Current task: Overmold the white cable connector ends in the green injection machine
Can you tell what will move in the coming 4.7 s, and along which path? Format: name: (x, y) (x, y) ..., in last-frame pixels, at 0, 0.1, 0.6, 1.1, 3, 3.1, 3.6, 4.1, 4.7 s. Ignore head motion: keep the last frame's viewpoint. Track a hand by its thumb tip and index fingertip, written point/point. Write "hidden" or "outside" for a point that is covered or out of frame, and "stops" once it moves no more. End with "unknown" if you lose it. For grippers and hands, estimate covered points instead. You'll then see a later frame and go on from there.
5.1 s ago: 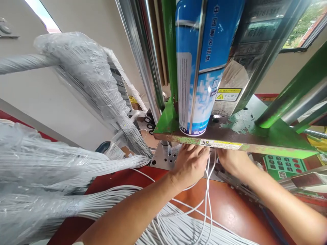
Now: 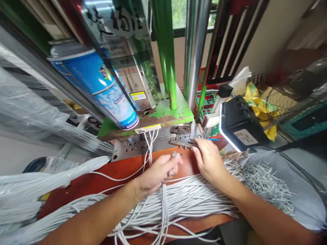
slotted metal jig bar: (184, 144) (185, 144) (181, 152) (176, 152) (175, 151) (177, 152) (174, 153) (173, 156) (175, 156)
bunch of four white cables: (165, 199) (167, 190) (165, 195) (166, 199) (167, 189) (169, 188) (168, 191) (164, 194) (167, 194)
left hand: (182, 158)/(182, 168) (178, 154)/(177, 162) (182, 161)/(179, 169) (181, 162)/(180, 170) (173, 154)/(170, 161) (171, 154)/(169, 161) (175, 155)/(170, 165) (178, 158)/(173, 165) (165, 156)/(165, 162)
right hand: (193, 151)/(188, 147) (197, 149)/(194, 144) (188, 162)/(191, 163) (186, 163)/(183, 161) (188, 159)/(184, 158) (188, 159)/(185, 158) (185, 162)/(183, 161) (186, 165)/(183, 166) (186, 163)/(184, 159)

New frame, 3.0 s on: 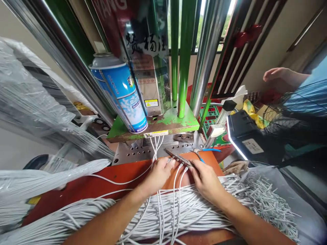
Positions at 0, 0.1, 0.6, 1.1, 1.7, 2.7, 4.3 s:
slotted metal jig bar: (180, 159) (181, 159) (179, 160) (178, 163) (179, 164) (179, 166) (177, 169)
bunch of four white cables: (155, 150) (155, 150) (155, 150) (155, 150) (155, 150) (155, 150) (151, 158)
bunch of four white cables: (170, 197) (172, 196) (170, 200) (166, 207) (168, 208) (167, 205) (166, 206)
left hand: (176, 162)/(173, 168) (174, 162)/(172, 168) (179, 163)/(173, 173) (182, 166)/(175, 173) (168, 163)/(167, 169) (170, 163)/(170, 169) (157, 130)/(163, 135)
right hand: (191, 167)/(187, 166) (191, 167)/(188, 167) (189, 171)/(186, 169) (189, 174)/(186, 174) (189, 172)/(187, 167) (187, 175)/(183, 170) (167, 122)/(170, 118)

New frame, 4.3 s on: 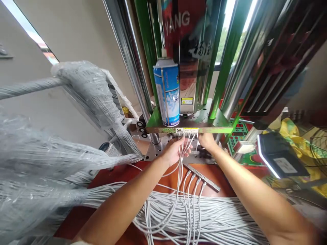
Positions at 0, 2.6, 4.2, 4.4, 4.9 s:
bunch of four white cables: (181, 160) (133, 150) (122, 172) stops
bunch of four white cables: (190, 197) (190, 197) (189, 161) (189, 164) (189, 167)
left hand: (186, 138)/(190, 143) (133, 142)/(123, 134) (188, 144)/(189, 141) (188, 144)/(189, 143) (185, 146)/(188, 142)
right hand: (194, 131)/(196, 128) (216, 183)/(213, 176) (195, 135)/(195, 133) (194, 143)/(193, 143) (191, 144)/(190, 140)

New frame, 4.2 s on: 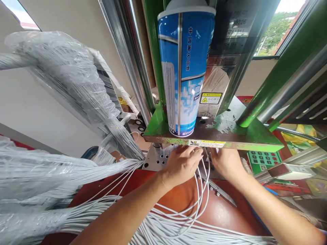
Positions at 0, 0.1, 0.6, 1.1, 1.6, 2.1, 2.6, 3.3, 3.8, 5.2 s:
bunch of four white cables: (202, 180) (202, 185) (201, 188) (200, 192) (200, 173) stops
left hand: (201, 156)/(202, 152) (201, 157)/(201, 154) (196, 158)/(199, 152) (196, 158)/(197, 148) (188, 170)/(192, 149) outside outside outside outside unknown
right hand: (209, 142)/(208, 139) (207, 153)/(205, 151) (204, 154)/(201, 148) (199, 156)/(195, 151) (218, 181)/(217, 158) unknown

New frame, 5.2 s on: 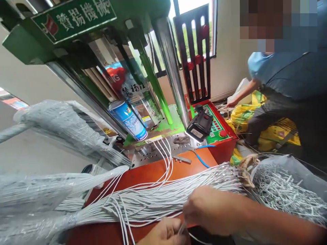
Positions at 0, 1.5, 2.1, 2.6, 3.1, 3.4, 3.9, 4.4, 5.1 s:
bunch of four white cables: (182, 228) (172, 198) (171, 193) (170, 193) (172, 193) (174, 194) (171, 193) (172, 194) (174, 197)
right hand: (196, 216)/(199, 222) (185, 168)/(189, 172) (187, 165)/(189, 167) (186, 167)/(188, 169) (187, 165)/(189, 167) (186, 167)/(189, 170) (186, 166)/(189, 169) (186, 169)/(190, 173) (185, 169)/(187, 171)

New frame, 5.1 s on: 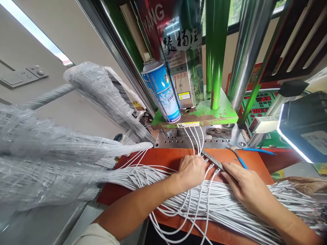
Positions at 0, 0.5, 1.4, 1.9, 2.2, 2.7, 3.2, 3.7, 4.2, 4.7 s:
slotted metal jig bar: hidden hidden hidden hidden hidden (203, 134) (220, 144) (217, 146) stops
slotted metal jig bar: (215, 162) (205, 158) stops
bunch of four white cables: (197, 140) (197, 140) (191, 149) (192, 146) (192, 141) (192, 157) (196, 165) (200, 181) (150, 136) (140, 158)
bunch of four white cables: (199, 196) (204, 187) (204, 187) (204, 187) (204, 187) (204, 187) (204, 187) (204, 187) (204, 187) (205, 177)
left hand: (209, 163)/(204, 169) (191, 138)/(190, 140) (198, 130)/(199, 136) (198, 130)/(200, 136) (191, 121)/(196, 129) (192, 152)/(198, 161) (188, 172)/(194, 185) (182, 185)/(189, 194) (128, 125)/(133, 128) (222, 216)/(215, 180)
right hand: (222, 173)/(222, 174) (217, 170)/(217, 165) (216, 154)/(215, 143) unknown

